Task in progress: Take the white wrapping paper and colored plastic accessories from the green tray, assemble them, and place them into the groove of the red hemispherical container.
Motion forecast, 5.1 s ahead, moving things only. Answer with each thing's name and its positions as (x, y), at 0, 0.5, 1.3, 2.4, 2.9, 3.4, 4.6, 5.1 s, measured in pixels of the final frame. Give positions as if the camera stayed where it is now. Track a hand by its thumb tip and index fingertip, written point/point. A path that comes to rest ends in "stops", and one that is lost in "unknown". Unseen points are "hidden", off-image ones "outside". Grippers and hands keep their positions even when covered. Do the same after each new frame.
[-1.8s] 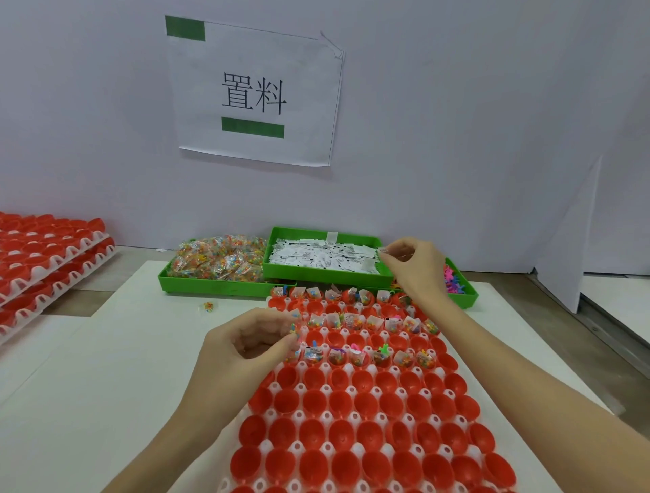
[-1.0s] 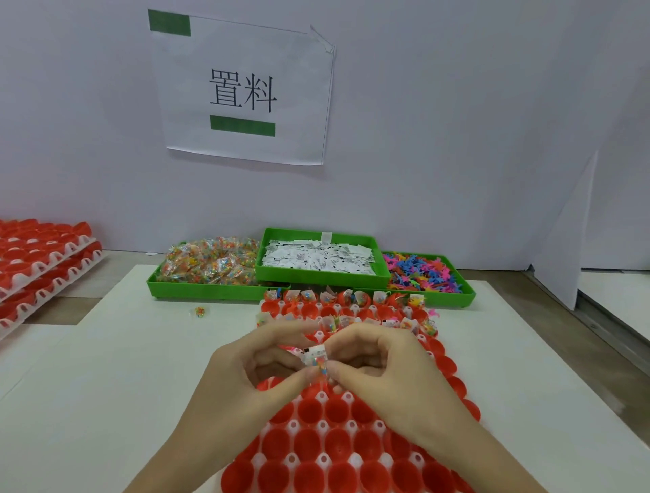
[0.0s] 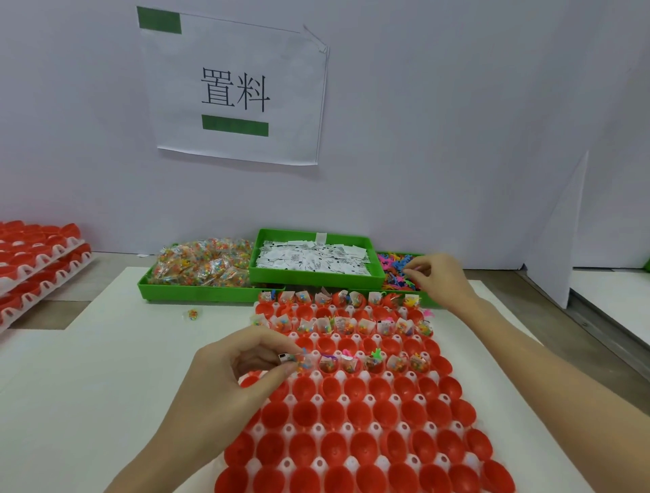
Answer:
clear packet of colorful pieces: (303, 360) (296, 355) (358, 402) (445, 360) (442, 368) (445, 363) (440, 364) (440, 364)
small white folded paper: (289, 358) (283, 353) (343, 393) hidden hidden hidden hidden hidden
blue plastic accessory: hidden hidden (357, 390) (457, 353) (456, 355) (454, 357) hidden hidden
left hand: (294, 368)/(300, 349) (290, 363)/(293, 345) (348, 404)/(348, 379) (445, 353)/(445, 349) (438, 352)/(445, 354) (437, 348)/(439, 349) (193, 277)/(203, 280) (274, 315)/(281, 304)
right hand: (406, 271)/(403, 270) (394, 269)/(392, 267) (363, 386)/(347, 377) (450, 360)/(450, 351) (447, 364)/(448, 361) (454, 357)/(449, 353) (444, 329)/(434, 335) (432, 332)/(422, 336)

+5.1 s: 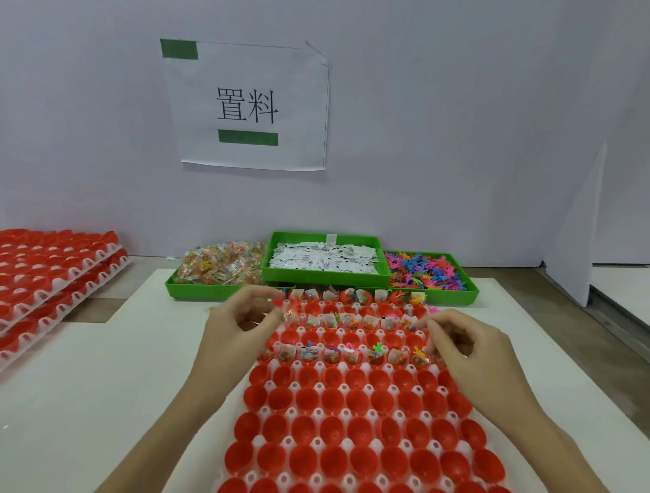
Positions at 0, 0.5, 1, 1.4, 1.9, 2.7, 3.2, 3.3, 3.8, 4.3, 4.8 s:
clear packet of colorful pieces: (283, 309) (276, 324) (268, 317) (280, 317) (321, 352) (302, 337) (295, 333) stops
small white folded paper: hidden hidden hidden (343, 270) (321, 339) (299, 330) (287, 317) stops
left hand: (279, 309)/(285, 299) (265, 321)/(281, 316) (258, 316)/(271, 310) (271, 320)/(278, 310) (309, 349)/(312, 340) (292, 336)/(295, 331) (283, 321)/(283, 324) (282, 318)/(284, 323) (284, 323)/(285, 329) stops
right hand: (428, 326)/(416, 329) (357, 253)/(358, 257) (366, 262)/(364, 259) (346, 262)/(340, 258) (327, 331)/(318, 326) (368, 255)/(364, 249) (421, 273)/(415, 274) (418, 274)/(413, 269) (404, 278)/(402, 273) (415, 270)/(420, 267) (452, 264)/(440, 260)

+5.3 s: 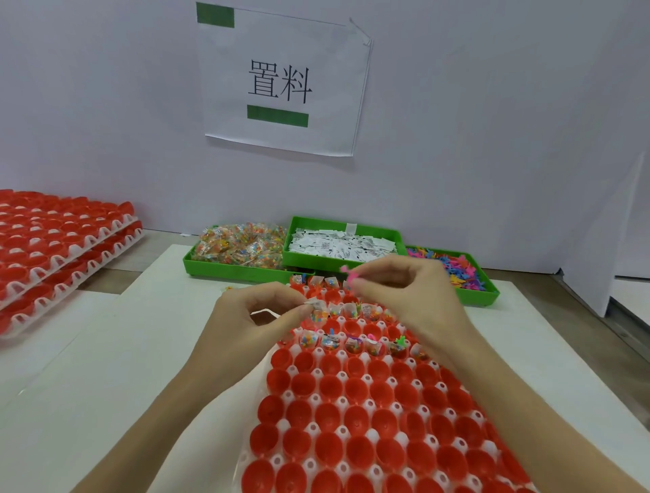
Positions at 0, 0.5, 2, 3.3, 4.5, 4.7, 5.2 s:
clear packet of colorful pieces: (318, 316) (309, 321) (277, 376) stops
pink plastic accessory: (350, 274) (311, 305) (277, 368) hidden (273, 367) stops
left hand: (306, 309)/(309, 310) (301, 314)/(303, 306) (277, 378)/(277, 369) (270, 378)/(278, 373) (265, 260)/(268, 257) (265, 259)/(266, 260) (295, 296)/(295, 284)
right hand: (351, 286)/(353, 274) (316, 312)/(313, 307) (281, 372)/(275, 368) (281, 371)/(275, 367) (371, 312)/(359, 309) (371, 311)/(358, 308) (383, 305)/(369, 301)

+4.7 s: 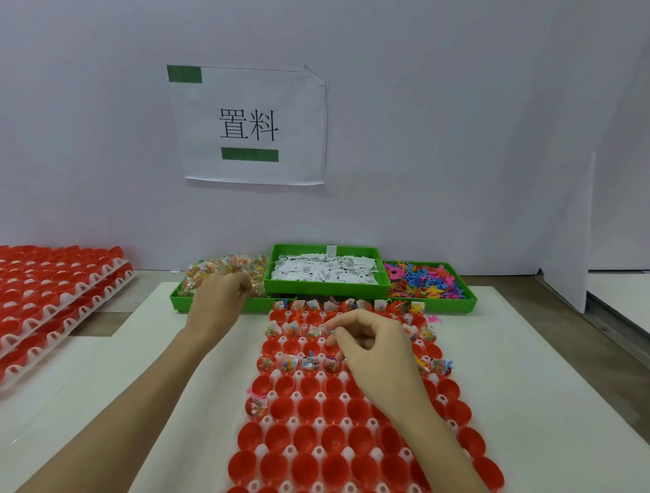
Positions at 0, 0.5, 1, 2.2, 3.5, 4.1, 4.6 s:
clear packet of colorful pieces: hidden (273, 317) (278, 330) (283, 328) (293, 347) (293, 345) (301, 351)
small white folded paper: hidden hidden hidden (340, 294) (297, 347) stops
blue plastic accessory: hidden hidden hidden hidden hidden (424, 266) (310, 330)
left hand: (246, 289)/(248, 290) (267, 324)/(265, 312) (272, 334)/(268, 328) (278, 337)/(279, 323) (289, 352)/(294, 336) (290, 351)/(293, 337) (298, 353)/(298, 334)
right hand: (341, 331)/(327, 330) (351, 324)/(337, 322) (354, 272)/(348, 268) (347, 290)/(345, 284) (427, 272)/(419, 260) (429, 263)/(427, 263) (320, 330)/(316, 327)

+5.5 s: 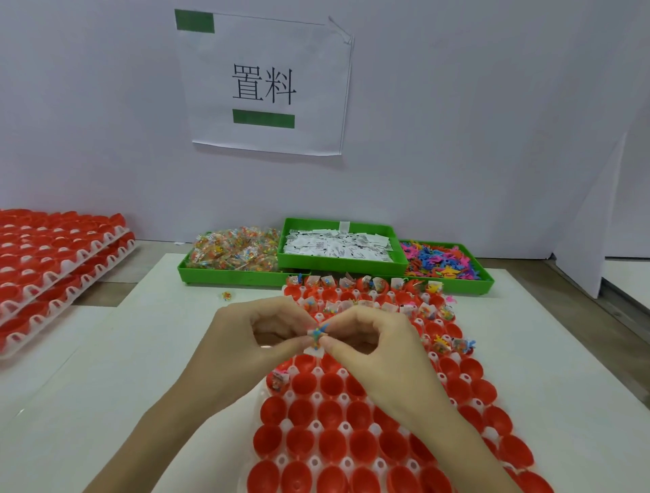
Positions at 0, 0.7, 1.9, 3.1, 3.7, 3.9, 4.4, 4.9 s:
clear packet of colorful pieces: (316, 341) (301, 384) stops
small white folded paper: (316, 344) hidden (306, 377) hidden hidden hidden hidden hidden
blue plastic accessory: (317, 332) (303, 377) (315, 372) stops
clear packet of colorful pieces: hidden hidden hidden hidden hidden (270, 252) (313, 302) (330, 317)
left hand: (315, 343)/(315, 329) (300, 386)/(307, 372) (314, 363)/(308, 371) (270, 263)/(275, 263) (272, 263)/(272, 265) (266, 249)/(266, 250) (305, 300)/(314, 289) (324, 321)/(327, 309)
right hand: (323, 340)/(322, 334) (307, 382)/(306, 377) (322, 356)/(308, 359) (374, 255)/(375, 255) (382, 248)/(377, 252) (379, 250)/(375, 253) (370, 241)/(378, 244) (393, 244)/(391, 240)

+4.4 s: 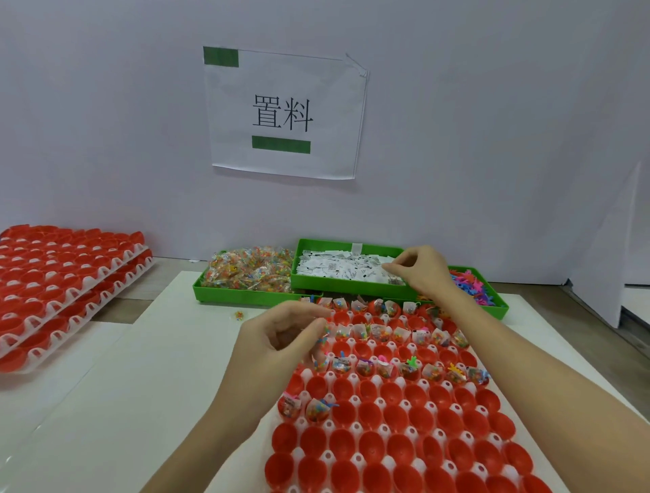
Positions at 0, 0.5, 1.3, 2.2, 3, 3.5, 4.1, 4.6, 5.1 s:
clear packet of colorful pieces: (328, 327) (344, 343) (354, 347) (347, 354) (323, 336) (300, 320) (336, 344) (354, 370) (356, 367)
small white folded paper: hidden (403, 266) (365, 348) (348, 352) (322, 334) (296, 317) (339, 344) (357, 371) (359, 364)
dark blue plastic accessory: hidden hidden hidden hidden hidden (443, 284) (371, 336) (364, 344) (356, 353)
left hand: (320, 325)/(329, 314) (339, 347)/(342, 335) (351, 350)/(348, 323) (349, 352)/(347, 334) (325, 334)/(323, 320) (298, 314)/(295, 304) (336, 344)/(334, 324) (357, 366)/(352, 354) (353, 370)/(352, 360)
right hand: (382, 264)/(390, 267) (405, 268)/(404, 263) (370, 360)/(365, 353) (444, 292)/(433, 288) (441, 293)/(442, 291) (446, 287)/(449, 285) (377, 339)/(370, 320) (365, 369)/(360, 358) (357, 375)/(355, 349)

